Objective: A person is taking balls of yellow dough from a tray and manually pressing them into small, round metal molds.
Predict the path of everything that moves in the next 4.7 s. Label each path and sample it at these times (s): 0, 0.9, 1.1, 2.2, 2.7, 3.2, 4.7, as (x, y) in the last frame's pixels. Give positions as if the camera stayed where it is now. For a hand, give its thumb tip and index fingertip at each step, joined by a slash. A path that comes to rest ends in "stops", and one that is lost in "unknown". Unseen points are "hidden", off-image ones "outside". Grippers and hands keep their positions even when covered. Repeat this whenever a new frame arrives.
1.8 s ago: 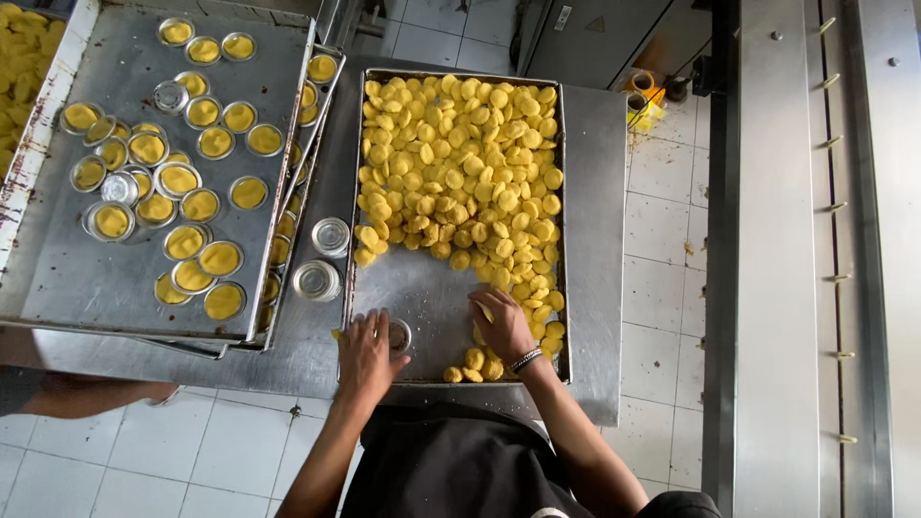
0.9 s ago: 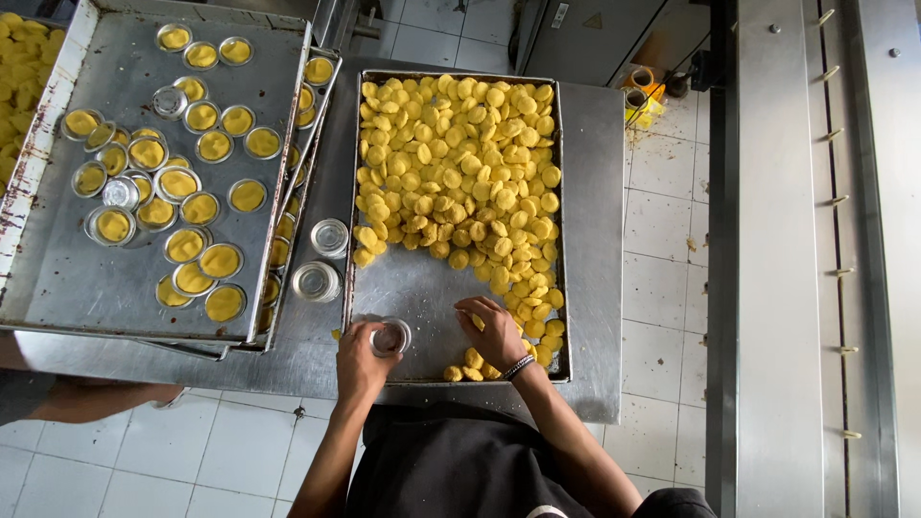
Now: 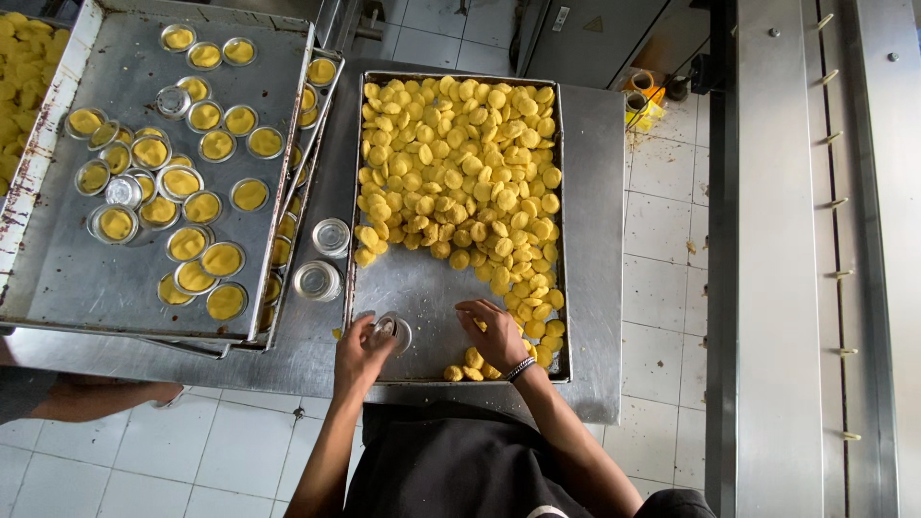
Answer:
small round metal mold: (387, 331) (383, 327) (452, 321) (630, 349) (607, 329) (577, 301) (255, 233)
yellow dough ball: hidden hidden hidden hidden (477, 329) (503, 323) (255, 233)
left hand: (399, 342)/(373, 320) (392, 334)/(383, 310) (460, 337)/(456, 306) (489, 321)/(487, 304) (486, 339)/(476, 326) (515, 328)/(507, 316) (254, 239)/(240, 243)
right hand: (460, 314)/(455, 308) (460, 314)/(445, 312) (483, 295)/(443, 291) (650, 317)/(630, 342) (647, 317)/(629, 339) (624, 286)/(577, 266) (500, 285)/(450, 287)

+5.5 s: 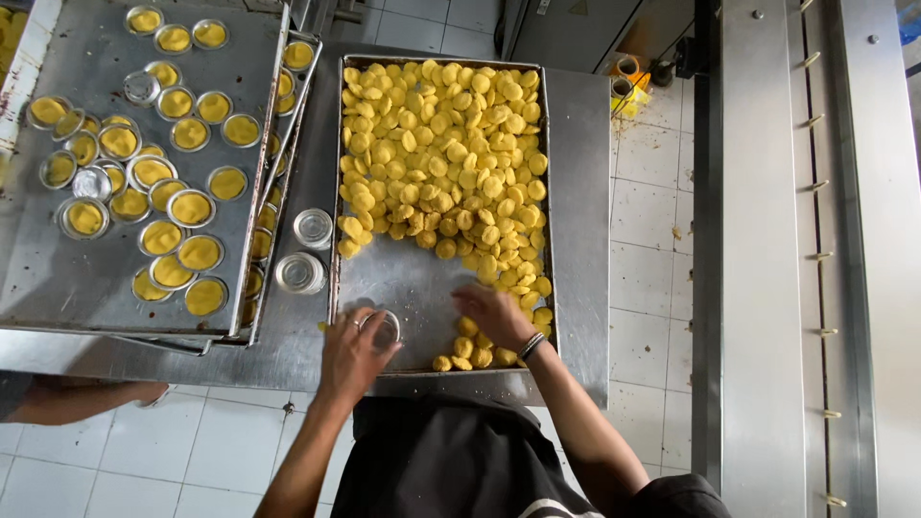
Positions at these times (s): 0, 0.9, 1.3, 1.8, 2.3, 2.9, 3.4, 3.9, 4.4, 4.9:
small round metal mold: (381, 329) (420, 315) (433, 313) (430, 320) (411, 318) (377, 322) (200, 269) stops
small round metal mold: hidden hidden hidden hidden hidden hidden (369, 334) (377, 327) (377, 325) (416, 328)
yellow dough ball: hidden (417, 319) (433, 315) (431, 321) (412, 319) (378, 321) (200, 269) stops
yellow dough ball: hidden hidden hidden hidden hidden hidden hidden hidden (475, 314) (420, 329)
left hand: (401, 346)/(384, 313) (429, 335)/(406, 289) (447, 338)/(415, 288) (423, 320)/(413, 317) (402, 331)/(393, 320) (361, 339)/(355, 326) (311, 326)/(306, 316) (374, 332)/(374, 303) (397, 338)/(361, 306) (435, 342)/(398, 302)
right hand: (456, 308)/(449, 292) (428, 333)/(423, 309) (426, 318)/(439, 324) (429, 310)/(439, 334) (403, 318)/(412, 340) (396, 329)/(391, 348) (444, 332)/(442, 308) (480, 326)/(468, 310) (467, 313)/(480, 312) (419, 335)/(437, 282)

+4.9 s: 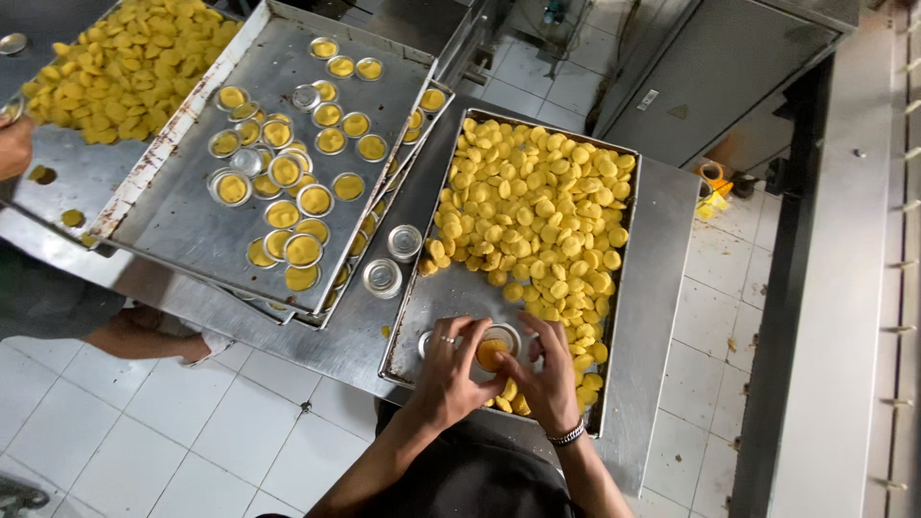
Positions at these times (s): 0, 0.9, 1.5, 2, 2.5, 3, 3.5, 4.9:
small round metal mold: (495, 348) (509, 340) (486, 352) (311, 215) stops
small round metal mold: hidden (440, 340) (440, 340) (440, 340) (445, 343) (446, 338) (484, 330) (293, 182)
yellow dough ball: (492, 353) (506, 342) (486, 353) (311, 215) stops
yellow dough ball: hidden hidden hidden hidden hidden (477, 317) (478, 330) (293, 182)
left hand: (507, 367)/(488, 319) (507, 360)/(503, 344) (476, 349)/(478, 344) (337, 256)/(319, 245) (449, 365)/(435, 325) (448, 358)/(431, 308) (492, 352)/(474, 296) (342, 266)/(341, 266)
right hand: (494, 356)/(519, 314) (513, 342)/(501, 340) (507, 340)/(495, 375) (507, 360)/(506, 380) (517, 304)/(522, 302) (466, 326)/(483, 315) (470, 331)/(477, 331) (482, 342)/(484, 362)

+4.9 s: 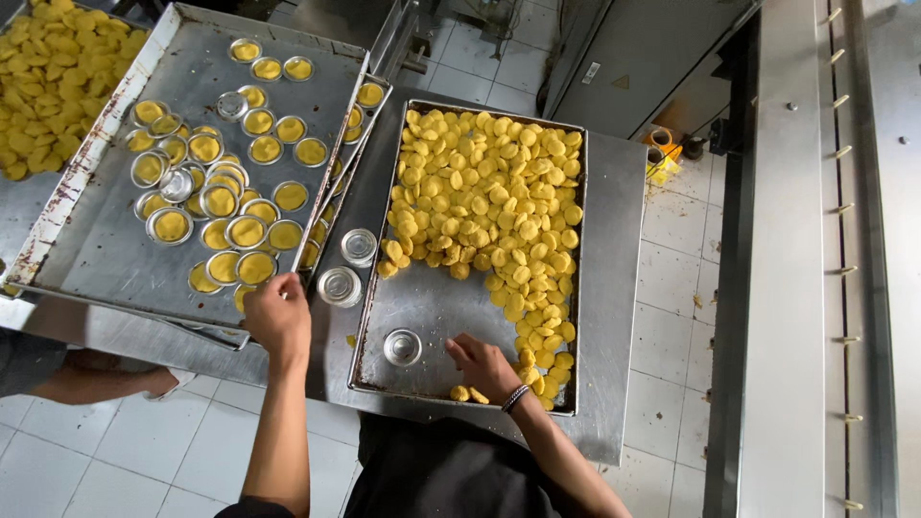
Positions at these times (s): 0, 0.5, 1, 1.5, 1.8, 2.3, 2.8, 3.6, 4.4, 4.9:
small round metal mold: (401, 347) (407, 349) (421, 339) (452, 336) (450, 336) (438, 337) (424, 336) (250, 285) stops
small round metal mold: hidden hidden hidden hidden hidden hidden hidden (408, 349) (419, 352) (438, 337)
yellow dough ball: hidden hidden (440, 329) (449, 338) (448, 336) (438, 337) (424, 336) (250, 285) stops
left hand: (294, 281)/(293, 281) (416, 366)/(399, 331) (436, 357)/(414, 307) (461, 363)/(441, 307) (452, 344)/(440, 341) (436, 329)/(431, 343) (431, 346)/(415, 338) (412, 374)/(402, 328) (443, 366)/(410, 336) (448, 358)/(433, 315)
right hand: (447, 341)/(453, 360) (497, 268)/(499, 252) (438, 338)/(448, 324) (449, 337)/(452, 343) (445, 329)/(448, 350) (441, 337)/(444, 346) (439, 334)/(427, 340) (500, 326)/(496, 320) (515, 315)/(524, 299) (447, 350)/(452, 334)

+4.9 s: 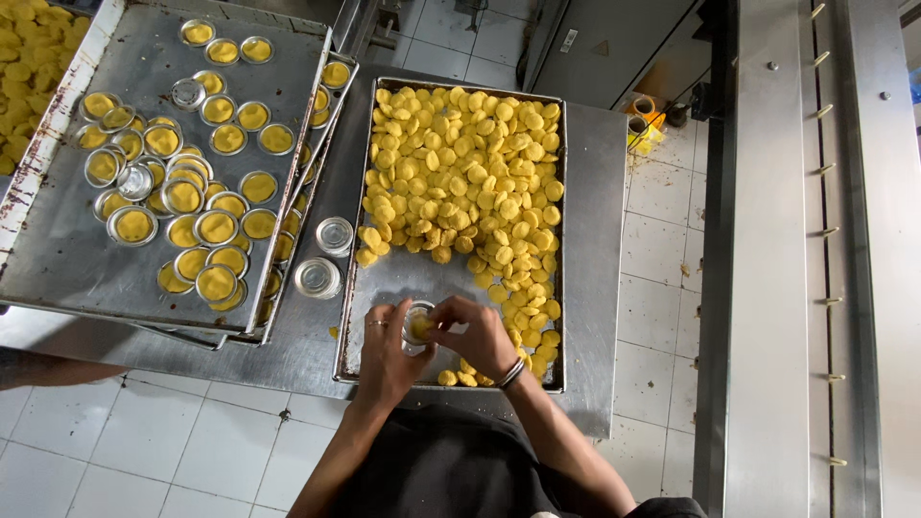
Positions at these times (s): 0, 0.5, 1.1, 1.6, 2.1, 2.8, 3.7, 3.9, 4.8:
small round metal mold: (419, 322) (423, 316) (432, 315) (436, 321) (440, 322) (254, 270) (208, 252) stops
small round metal mold: hidden hidden hidden hidden hidden (381, 339) (387, 337) (388, 336) (436, 347)
yellow dough ball: (422, 327) (427, 314) (429, 319) (437, 325) (435, 324) (254, 270) (208, 252) stops
yellow dough ball: hidden hidden hidden hidden hidden hidden (472, 348) (469, 342) (436, 349)
left hand: (429, 343)/(410, 301) (439, 337)/(412, 293) (444, 339)/(419, 295) (434, 321)/(431, 322) (449, 331)/(431, 333) (242, 274)/(225, 272) (400, 359)/(376, 313) (399, 358)/(375, 323) (451, 368)/(423, 306)
right hand: (426, 336)/(430, 319) (436, 319)/(438, 302) (423, 326)/(432, 333) (429, 317)/(440, 343) (429, 305)/(438, 342) (468, 305)/(455, 325) (469, 359)/(472, 341) (460, 354)/(469, 333) (435, 347)/(452, 356)

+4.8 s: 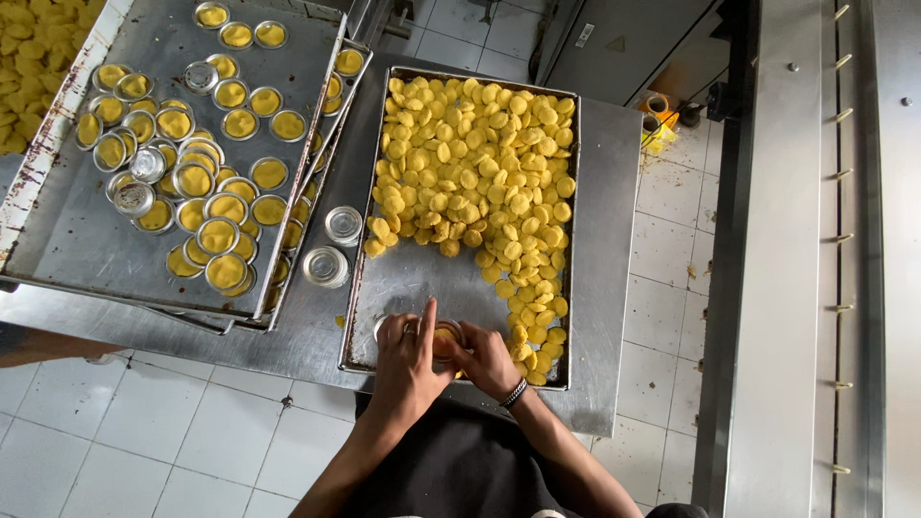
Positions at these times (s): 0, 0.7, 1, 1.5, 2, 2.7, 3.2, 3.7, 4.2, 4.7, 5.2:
small round metal mold: (443, 341) (449, 328) (444, 330) (279, 201) (245, 152) stops
small round metal mold: (386, 331) (386, 331) (386, 331) (386, 331) (395, 329) (392, 328) (410, 324) (434, 317) (445, 317) (433, 322) (420, 333)
yellow dough ball: (443, 342) (449, 330) (442, 332) (279, 201) (245, 152) stops
yellow dough ball: hidden hidden hidden (451, 371) (451, 371) (449, 368) (439, 318) (432, 317) (443, 315) (433, 325) (421, 333)
left hand: (457, 363)/(432, 300) (447, 341)/(439, 345) (445, 341)/(436, 346) (277, 207)/(286, 226) (393, 331)/(388, 312) (401, 348)/(383, 312) (420, 344)/(400, 307) (445, 343)/(418, 296) (447, 326)/(439, 301) (426, 321)/(423, 303) (428, 342)/(420, 338)
right hand: (442, 340)/(458, 350) (446, 333)/(449, 338) (452, 318)/(454, 338) (456, 327)/(446, 339) (465, 355)/(460, 348) (457, 368)/(444, 360) (448, 319)/(443, 320) (456, 306)/(456, 297) (445, 318)/(456, 335) (439, 312)/(448, 335) (435, 327)/(437, 349)

